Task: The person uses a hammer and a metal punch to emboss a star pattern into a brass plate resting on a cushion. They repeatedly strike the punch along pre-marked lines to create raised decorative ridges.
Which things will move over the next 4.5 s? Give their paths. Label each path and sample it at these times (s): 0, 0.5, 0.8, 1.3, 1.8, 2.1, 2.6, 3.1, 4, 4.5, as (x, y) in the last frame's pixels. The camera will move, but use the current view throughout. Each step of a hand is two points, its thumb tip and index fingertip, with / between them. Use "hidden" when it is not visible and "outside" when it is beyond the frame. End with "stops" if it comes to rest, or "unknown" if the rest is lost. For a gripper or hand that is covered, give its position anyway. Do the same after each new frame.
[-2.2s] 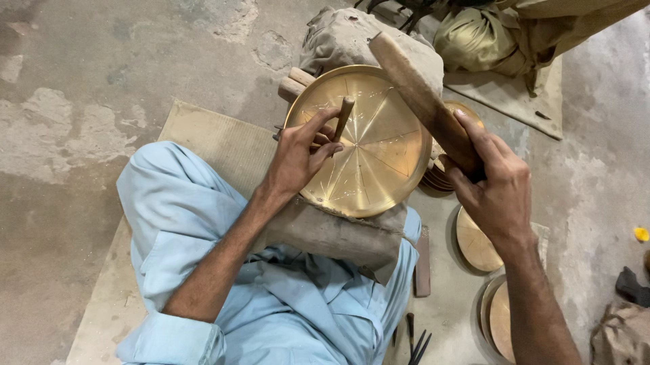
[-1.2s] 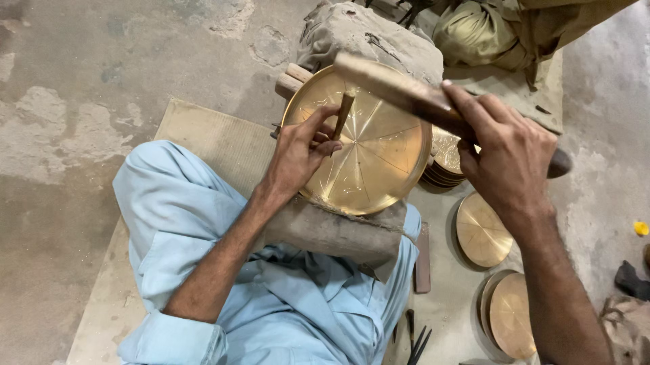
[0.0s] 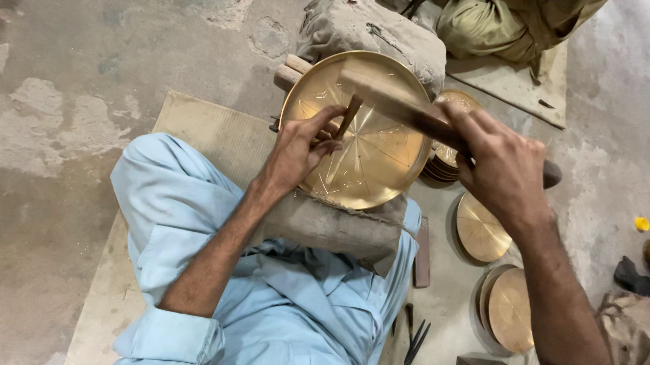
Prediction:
wooden mallet stick: (442, 128) (442, 116) (444, 131) (443, 138) (449, 108) (438, 138) (467, 91) (447, 107) (434, 131) (470, 124)
metal punch: (347, 120) (348, 121) (349, 123) (349, 127) (348, 130) (348, 135) (347, 135) (345, 134) (340, 130) (311, 121)
left hand: (342, 144)/(348, 107) (341, 147)/(349, 110) (342, 146)/(351, 109) (337, 152)/(349, 114) (340, 153)/(349, 118) (337, 157)/(349, 122) (338, 160)/(346, 122) (339, 159)/(342, 120) (335, 159)/(336, 123) (321, 139)/(311, 105)
right hand: (461, 154)/(448, 109) (460, 155)/(458, 105) (464, 155)/(451, 109) (463, 159)/(450, 117) (456, 154)/(465, 118) (460, 168)/(445, 121) (454, 153)/(474, 101) (454, 149)/(464, 95) (455, 160)/(435, 109) (454, 168)/(474, 137)

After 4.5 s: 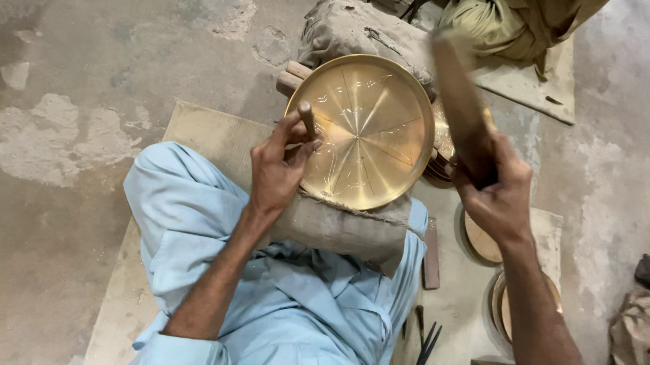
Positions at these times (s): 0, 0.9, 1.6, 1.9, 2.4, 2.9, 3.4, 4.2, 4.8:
wooden mallet stick: (467, 122) (459, 143) (482, 137) (462, 157) (468, 158) (484, 168) (480, 199) (433, 230) (401, 228)
metal punch: (309, 124) (368, 126) (370, 131) (374, 133) (375, 136) (376, 142) (375, 150) (371, 156) (366, 162)
left hand: (319, 142)/(308, 109) (348, 145)/(367, 118) (347, 147)/(369, 122) (348, 149)/(373, 127) (351, 152)/(373, 129) (349, 155)/(375, 133) (348, 158)/(375, 142) (342, 160)/(374, 147) (340, 166)/(369, 154)
right hand: (453, 166)/(471, 135) (446, 189)/(478, 152) (458, 179)/(497, 142) (448, 196)/(477, 151) (440, 197)/(471, 159) (442, 198)/(478, 169) (433, 223)/(467, 200) (385, 247)/(421, 230) (374, 257)/(402, 232)

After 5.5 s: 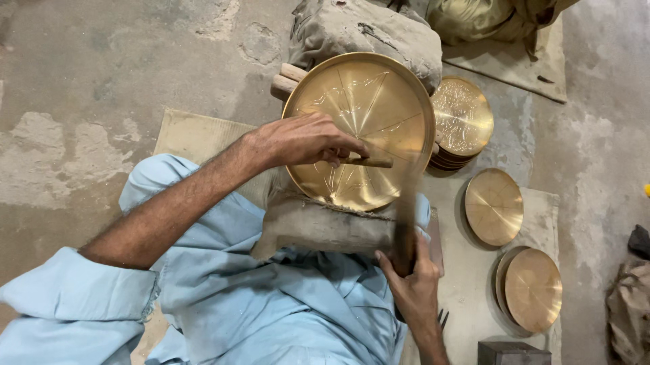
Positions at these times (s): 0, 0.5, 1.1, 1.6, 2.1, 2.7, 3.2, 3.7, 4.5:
wooden mallet stick: (405, 228) (406, 238) (515, 219) (446, 129) (427, 84) (404, 61) (389, 48) (380, 60) (387, 83)
metal punch: (368, 162) (363, 162) (318, 107) (317, 117) (313, 117) (305, 114) (296, 117) (292, 121) (291, 126)
left hand: (339, 165)/(369, 151) (336, 162)/(367, 152) (321, 138)/(317, 99) (317, 143)/(315, 103) (316, 142)/(312, 104) (312, 142)/(298, 104) (309, 143)/(291, 108) (305, 144)/(285, 113) (305, 147)/(285, 119)
right hand: (376, 259)/(402, 233) (375, 260)/(403, 237) (441, 249)/(490, 217) (422, 195)/(439, 161) (451, 135)/(456, 70) (443, 109)/(434, 46) (421, 96)/(416, 27) (417, 87)/(401, 35) (412, 92)/(380, 47)

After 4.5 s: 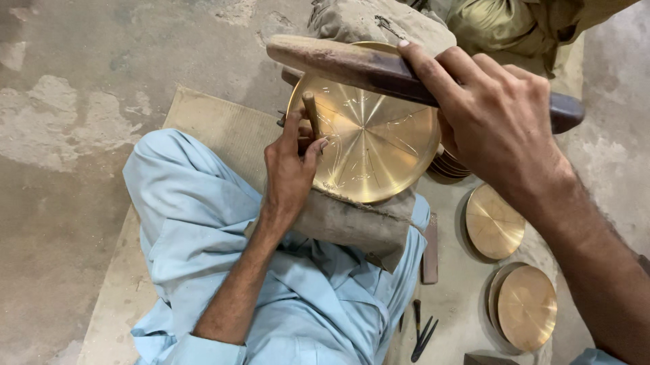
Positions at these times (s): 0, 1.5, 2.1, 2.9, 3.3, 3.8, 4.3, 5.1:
wooden mallet stick: (416, 81) (437, 81) (440, 85) (448, 94) (397, 87) (421, 94) (482, 75) (468, 75)
metal punch: (313, 117) (308, 125) (309, 130) (309, 135) (309, 137) (317, 135) (344, 125) (342, 125)
left hand: (324, 138)/(307, 109) (325, 144)/(304, 121) (328, 146)/(301, 117) (331, 150)/(303, 121) (331, 150)/(304, 125) (336, 152)/(307, 123) (343, 151)/(340, 120) (345, 151)/(337, 120)
right hand: (439, 93)/(416, 45) (438, 87)/(392, 54) (424, 91)/(380, 64) (429, 109)/(381, 73) (422, 106)/(381, 57) (434, 127)/(402, 66) (486, 115)/(495, 43) (469, 115)/(461, 58)

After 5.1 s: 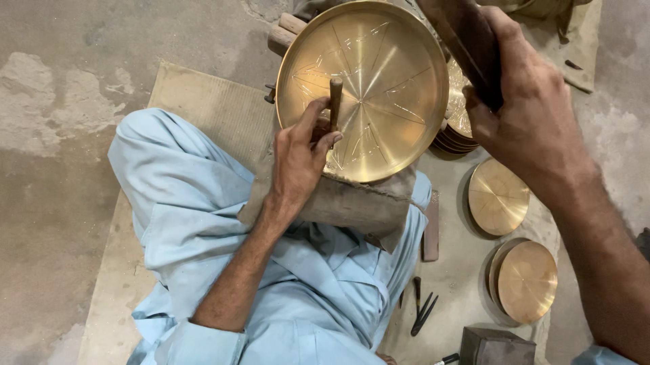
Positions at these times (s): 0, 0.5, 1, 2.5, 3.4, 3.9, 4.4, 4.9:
wooden mallet stick: (472, 46) (436, 51) (448, 67) (457, 64) (526, 150) (486, 225) (483, 231) (480, 229)
metal punch: (335, 104) (328, 108) (329, 109) (341, 111) (229, 93) (283, 134) (288, 41) outside
large brass plate with star pattern: (362, 93) (362, 93) (362, 93) (362, 93) (362, 93) (367, 102) (362, 97) (376, 97)
left hand: (340, 133)/(330, 100) (338, 134)/(322, 101) (338, 137)/(323, 105) (346, 137)/(339, 97) (260, 118)/(237, 97) (304, 137)/(288, 144) (299, 46)/(292, 45) outside
right hand: (472, 91)/(464, 25) (466, 89)/(461, 19) (478, 85)/(438, 36) (482, 114)/(475, 36) (483, 190)/(505, 158) (428, 229)/(447, 222) stops

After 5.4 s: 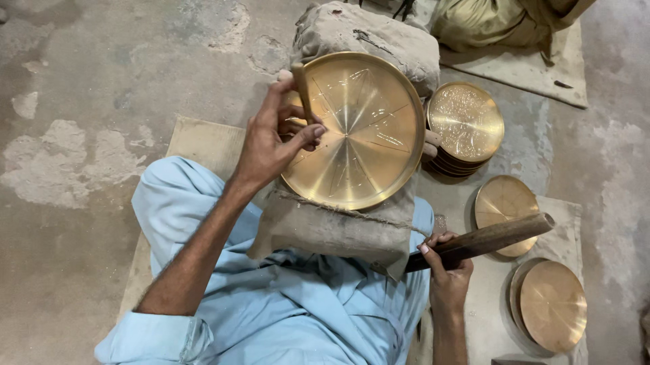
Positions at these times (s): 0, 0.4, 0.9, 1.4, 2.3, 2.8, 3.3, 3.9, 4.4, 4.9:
wooden mallet stick: (477, 242) (470, 228) (474, 187) (464, 155) (493, 136) (483, 139) (476, 144) (508, 109) (474, 124) (481, 110)
metal punch: (305, 95) (359, 118) (373, 130) (378, 134) (379, 130) (376, 131) (373, 132) (368, 130) (361, 130) (358, 133)
left hand: (320, 124)/(303, 84) (357, 146)/(359, 104) (357, 150)/(374, 121) (360, 153)/(380, 121) (357, 151)/(377, 122) (358, 152)/(376, 121) (357, 153)/(373, 120) (355, 152)/(366, 118) (352, 154)/(361, 119) (351, 156)/(357, 121)
right hand: (425, 249)/(439, 239) (410, 248)/(421, 239) (445, 224)/(468, 200) (460, 196)/(486, 157) (486, 181)/(502, 134) (485, 178)/(497, 135) (484, 177)/(493, 134) (478, 167)/(494, 120) (476, 161)/(481, 119) (460, 172)/(497, 110)

